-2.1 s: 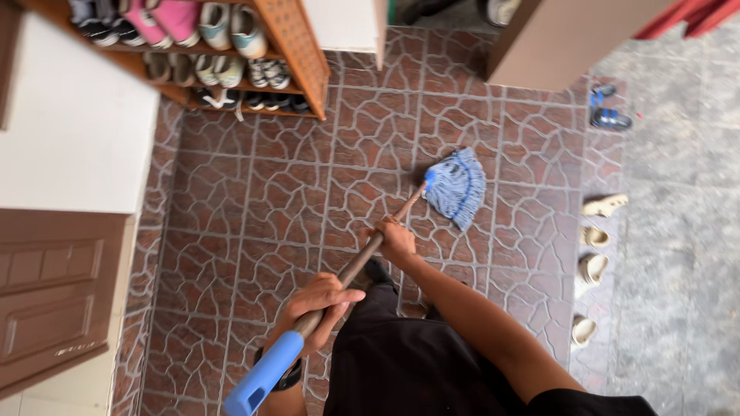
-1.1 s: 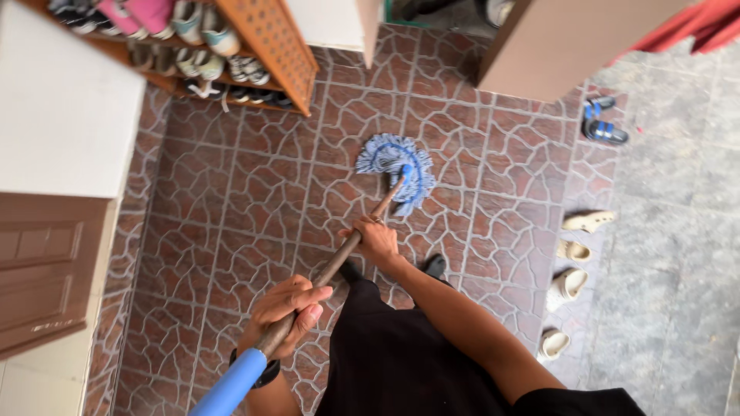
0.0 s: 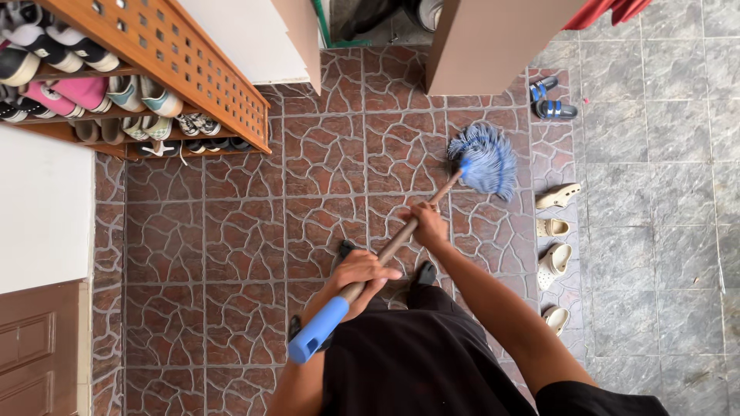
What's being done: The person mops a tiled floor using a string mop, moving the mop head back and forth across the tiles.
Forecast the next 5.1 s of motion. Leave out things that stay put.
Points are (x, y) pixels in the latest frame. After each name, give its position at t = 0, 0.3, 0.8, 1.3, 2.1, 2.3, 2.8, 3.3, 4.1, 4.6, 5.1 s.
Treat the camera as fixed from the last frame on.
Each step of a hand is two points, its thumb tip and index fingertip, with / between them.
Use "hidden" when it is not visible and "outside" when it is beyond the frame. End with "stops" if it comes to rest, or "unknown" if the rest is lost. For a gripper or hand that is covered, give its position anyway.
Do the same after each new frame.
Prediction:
blue string mop with brown handle: (406, 232) (299, 217) (199, 195) (240, 185) (444, 124) (433, 132) (306, 135) (191, 186) (306, 222) (426, 222) (346, 254)
left hand: (387, 279)/(398, 275) (259, 269)/(269, 264) (185, 245)/(188, 225) (202, 227)/(195, 207) (436, 133)/(444, 126) (419, 146)/(426, 137) (274, 154)/(283, 143) (162, 234)/(163, 215) (280, 272)/(284, 261) (423, 267)/(429, 257) (310, 314)/(317, 311)
right hand: (403, 219)/(407, 217) (308, 205)/(319, 205) (207, 191)/(224, 186) (249, 184)/(264, 181) (443, 126)/(448, 124) (433, 133)/(442, 135) (319, 132)/(328, 134) (209, 176)/(221, 172) (309, 208)/(321, 204) (421, 206)/(427, 205) (354, 230)/(363, 233)

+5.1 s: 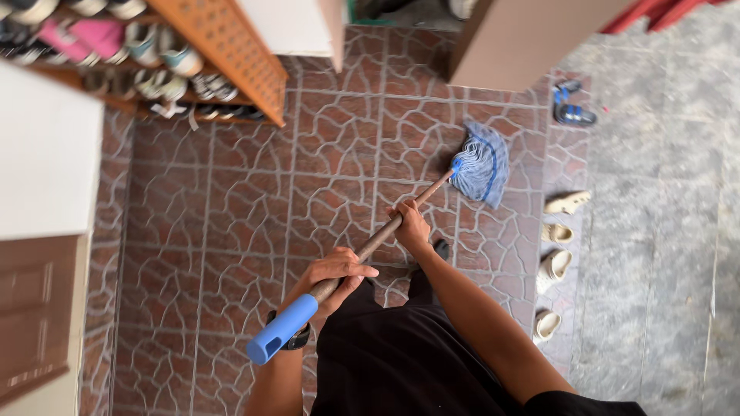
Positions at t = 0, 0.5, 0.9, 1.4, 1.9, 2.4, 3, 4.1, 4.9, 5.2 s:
blue string mop with brown handle: (388, 229) (241, 267) (217, 320) (350, 343) (489, 342) (385, 372) (227, 401) outside outside outside
left hand: (364, 277)/(374, 274) (196, 350)/(200, 347) outside outside (489, 413)/(496, 404) outside outside outside outside outside
right hand: (388, 211)/(397, 215) (262, 246)/(261, 240) (231, 293)/(245, 288) (345, 304)/(358, 305) (475, 303)/(482, 307) (387, 326)/(396, 327) (247, 346)/(261, 342) (364, 384)/(378, 378) (417, 369)/(427, 373) (331, 389)/(345, 391)

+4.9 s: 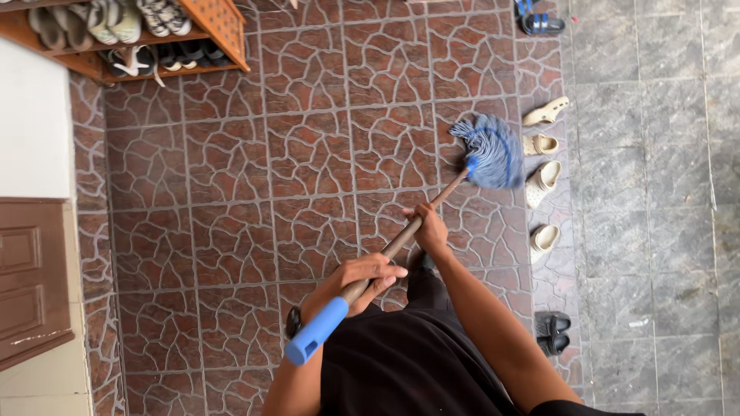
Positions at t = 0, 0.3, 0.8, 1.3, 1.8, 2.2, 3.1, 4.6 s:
blue string mop with brown handle: (406, 233) (312, 263) (182, 338) (204, 360) (343, 324) (421, 322) (201, 414) (423, 397)
left hand: (394, 279)/(405, 269) (280, 334)/(287, 323) outside outside (315, 409)/(324, 395) (401, 397)/(402, 397) outside outside
right hand: (405, 213)/(416, 217) (321, 236)/(335, 239) (200, 304)/(216, 297) (217, 325)/(240, 317) (345, 290)/(352, 288) (420, 279)/(428, 283) (222, 352)/(235, 350) (417, 345)/(428, 349)

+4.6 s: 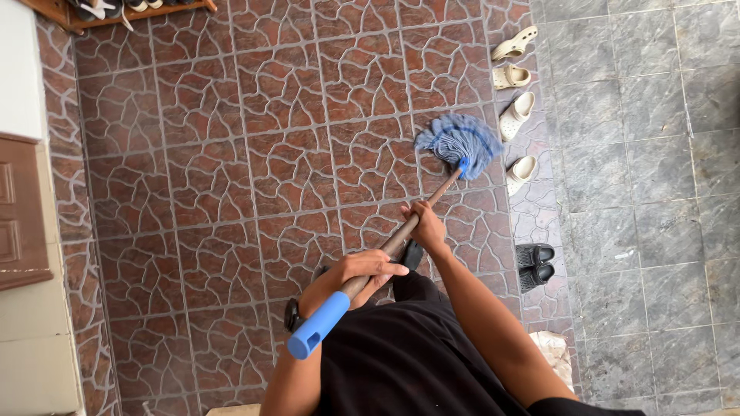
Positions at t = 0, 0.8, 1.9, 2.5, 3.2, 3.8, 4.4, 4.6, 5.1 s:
blue string mop with brown handle: (405, 231) (190, 321) (325, 330) (385, 332) (201, 411) outside (371, 408) (400, 406) outside
left hand: (389, 273)/(405, 268) (137, 410)/(136, 397) (300, 413)/(312, 405) (353, 401)/(364, 396) outside outside outside outside outside
right hand: (400, 212)/(412, 218) (209, 284)/(229, 284) (330, 297)/(333, 294) (389, 295)/(398, 299) (217, 358)/(234, 352) outside/(228, 412) (377, 365)/(376, 356) (404, 361)/(405, 357) (333, 398)/(341, 398)

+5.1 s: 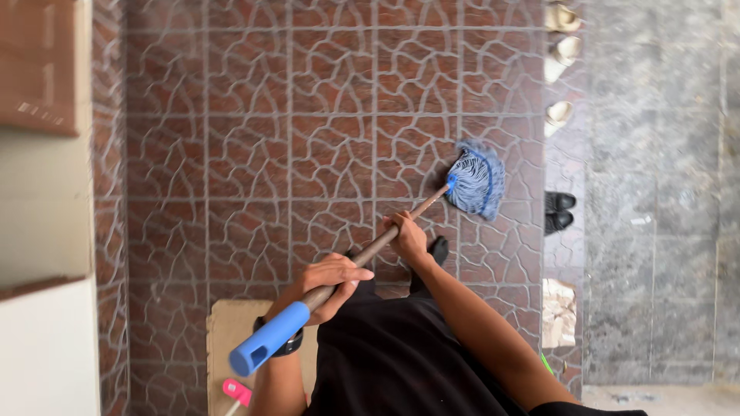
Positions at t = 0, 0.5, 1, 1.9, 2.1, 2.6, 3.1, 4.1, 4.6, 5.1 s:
blue string mop with brown handle: (383, 240) (261, 282) (274, 311) (480, 283) (452, 295) (310, 323) (244, 343) (410, 334) (438, 326) (302, 351)
left hand: (356, 280)/(368, 273) (211, 358)/(222, 342) (263, 402)/(274, 391) (470, 330)/(480, 329) (431, 350)/(440, 348) (266, 412)/(279, 404) outside (394, 408)/outside (412, 387)/(418, 384) outside
right hand: (385, 222)/(392, 226) (271, 257)/(279, 259) (271, 290)/(287, 291) (475, 256)/(479, 257) (447, 268)/(455, 271) (316, 286)/(325, 287) (242, 318)/(256, 312) (405, 300)/(410, 296) (444, 297)/(446, 293) (318, 315)/(324, 311)

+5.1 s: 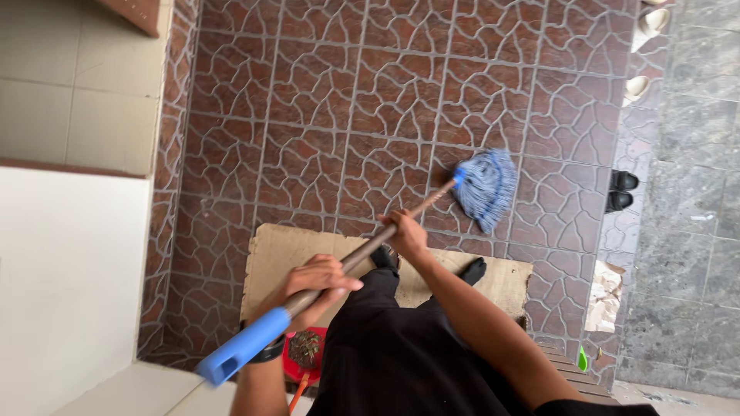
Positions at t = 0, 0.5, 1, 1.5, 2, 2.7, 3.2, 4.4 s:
blue string mop with brown handle: (380, 238) (290, 235) (368, 244) (514, 243) (486, 243) (290, 251) (321, 256) (472, 192)
left hand: (342, 289)/(356, 285) (274, 298)/(291, 287) (350, 315)/(368, 313) (515, 276)/(532, 278) (484, 272)/(495, 269) (281, 305)/(301, 296) (284, 318)/(301, 310) (444, 206)/(456, 205)
right hand: (381, 226)/(388, 224) (285, 227)/(300, 227) (359, 231)/(365, 233) (500, 236)/(499, 236) (479, 239)/(479, 235) (287, 238)/(296, 240) (321, 243)/(331, 246) (466, 191)/(465, 190)

